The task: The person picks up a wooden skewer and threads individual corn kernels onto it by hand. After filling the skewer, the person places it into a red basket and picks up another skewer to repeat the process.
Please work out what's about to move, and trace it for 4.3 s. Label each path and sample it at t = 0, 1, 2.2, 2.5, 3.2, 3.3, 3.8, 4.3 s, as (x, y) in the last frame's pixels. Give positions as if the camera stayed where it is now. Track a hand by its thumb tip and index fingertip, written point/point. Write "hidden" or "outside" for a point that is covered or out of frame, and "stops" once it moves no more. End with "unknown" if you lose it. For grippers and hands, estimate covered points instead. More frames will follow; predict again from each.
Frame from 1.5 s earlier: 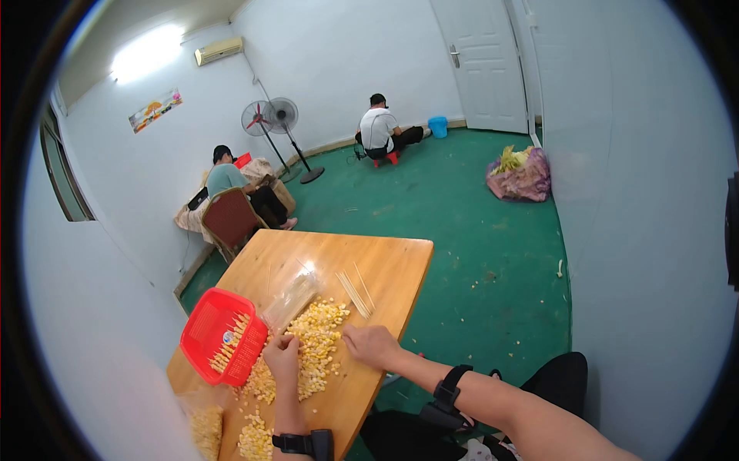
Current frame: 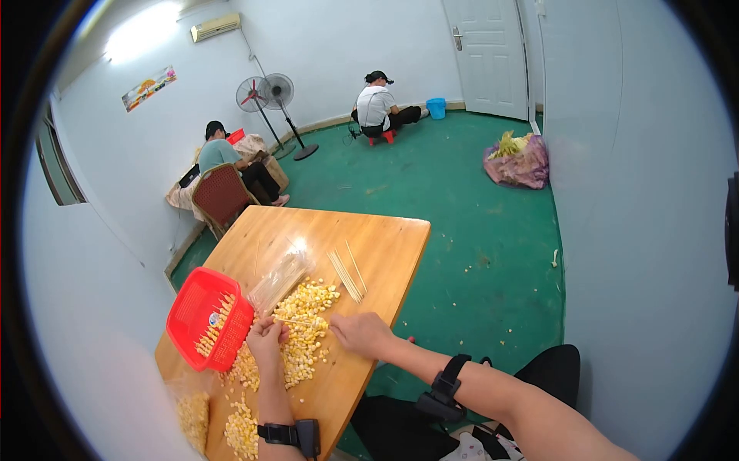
left hand: (277, 322)/(272, 317) (277, 319)/(273, 316) (274, 323)/(273, 318) (274, 323)/(272, 319) (277, 324)/(275, 320) (277, 324)/(275, 320) (278, 324)/(277, 317) (310, 326)/(312, 315)

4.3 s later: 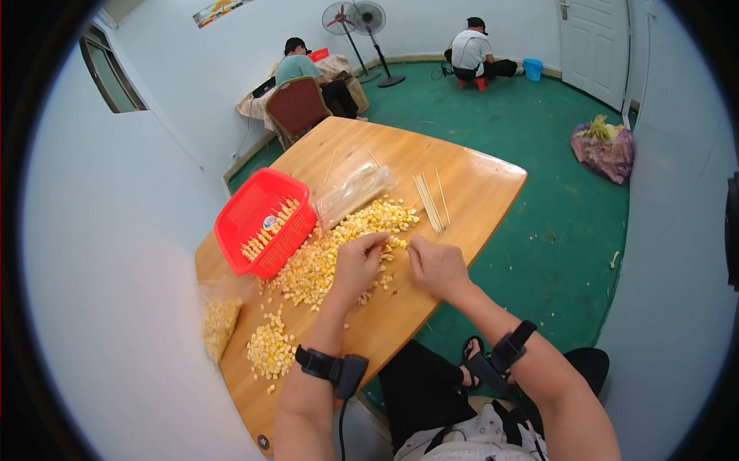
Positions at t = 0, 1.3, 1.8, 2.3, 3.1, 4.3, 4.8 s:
wooden skewer with corn kernels: (391, 239) (383, 231) (384, 233) (374, 240) stops
left hand: (380, 247)/(385, 236) (370, 253)/(369, 249) (367, 252)/(366, 251) (338, 232)/(338, 227) stops

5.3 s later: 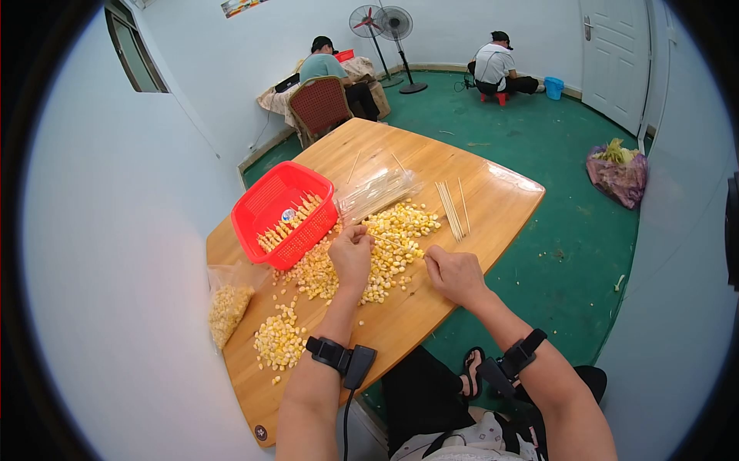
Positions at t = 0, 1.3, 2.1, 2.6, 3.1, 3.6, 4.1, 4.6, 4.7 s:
wooden skewer with corn kernels: (396, 244) (406, 244) (409, 234) (408, 236) (396, 243) stops
left hand: (366, 234)/(365, 229) (391, 241)/(391, 233) (399, 252)/(402, 243) (397, 248)/(392, 247) (359, 227)/(361, 226) (358, 227)/(362, 227) (359, 227)/(361, 226) (361, 226)/(360, 222) (361, 226)/(355, 218)

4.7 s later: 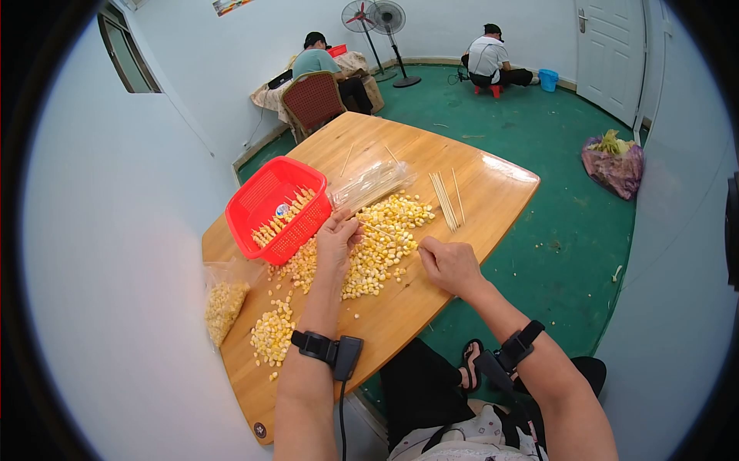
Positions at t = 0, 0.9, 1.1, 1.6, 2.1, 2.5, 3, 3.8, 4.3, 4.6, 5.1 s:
wooden skewer with corn kernels: (389, 234) (397, 228) (398, 226) (398, 228) (392, 232) (392, 235) (391, 234) (392, 232) (393, 232) (398, 231) (403, 224)
left hand: (355, 219)/(349, 210) (386, 222)/(382, 212) (358, 221)/(357, 217) (373, 238)/(371, 232) (355, 221)/(355, 221) (351, 219)/(352, 217) (354, 219)/(353, 216) (355, 221)/(356, 217) (364, 222)/(365, 221) (387, 228)/(388, 226) (378, 237)/(381, 229)

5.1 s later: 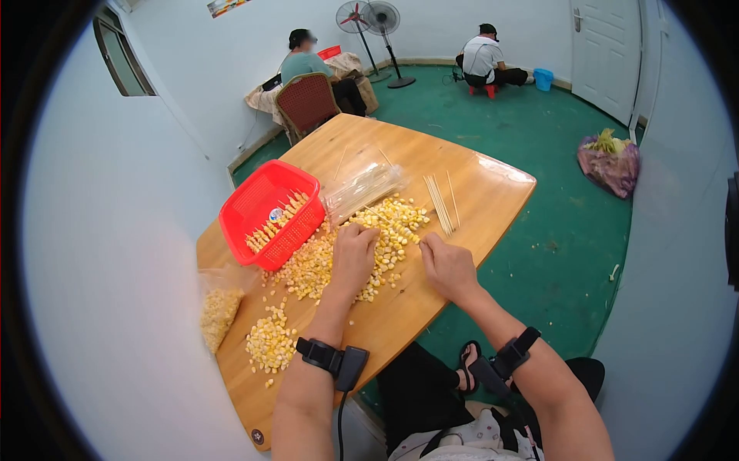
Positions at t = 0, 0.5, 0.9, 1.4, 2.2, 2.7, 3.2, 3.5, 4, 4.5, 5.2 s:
wooden skewer with corn kernels: (397, 229) (396, 230) (395, 233) (394, 235) (385, 241) (385, 241) (384, 241) (385, 241) (385, 240) (386, 240) (393, 239)
left hand: (372, 242)/(375, 234) (377, 245)/(379, 240) (381, 246)/(384, 242) (382, 247)/(383, 245) (348, 228)/(348, 224) (349, 229)/(350, 225) (350, 230)/(350, 226) (350, 231)/(350, 226) (353, 229)/(353, 224) (355, 230)/(356, 224) (372, 231)/(373, 225)

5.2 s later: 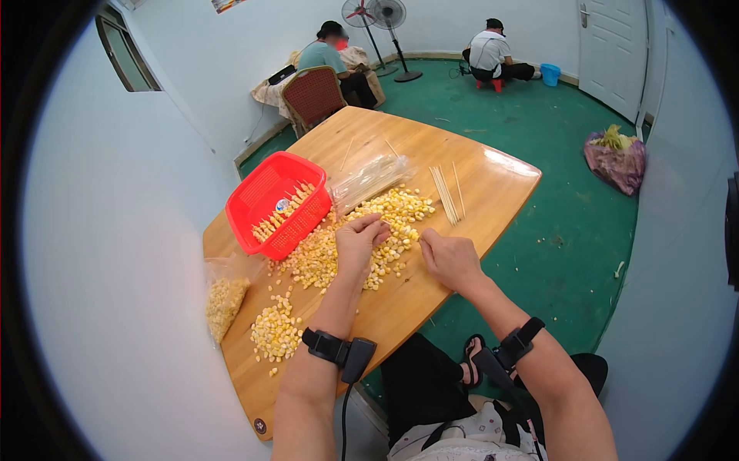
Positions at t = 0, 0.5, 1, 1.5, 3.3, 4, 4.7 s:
left hand: (378, 221)/(378, 215) (377, 222)/(380, 214) (368, 242)/(366, 238) (362, 232)/(358, 232) (357, 222)/(356, 218) stops

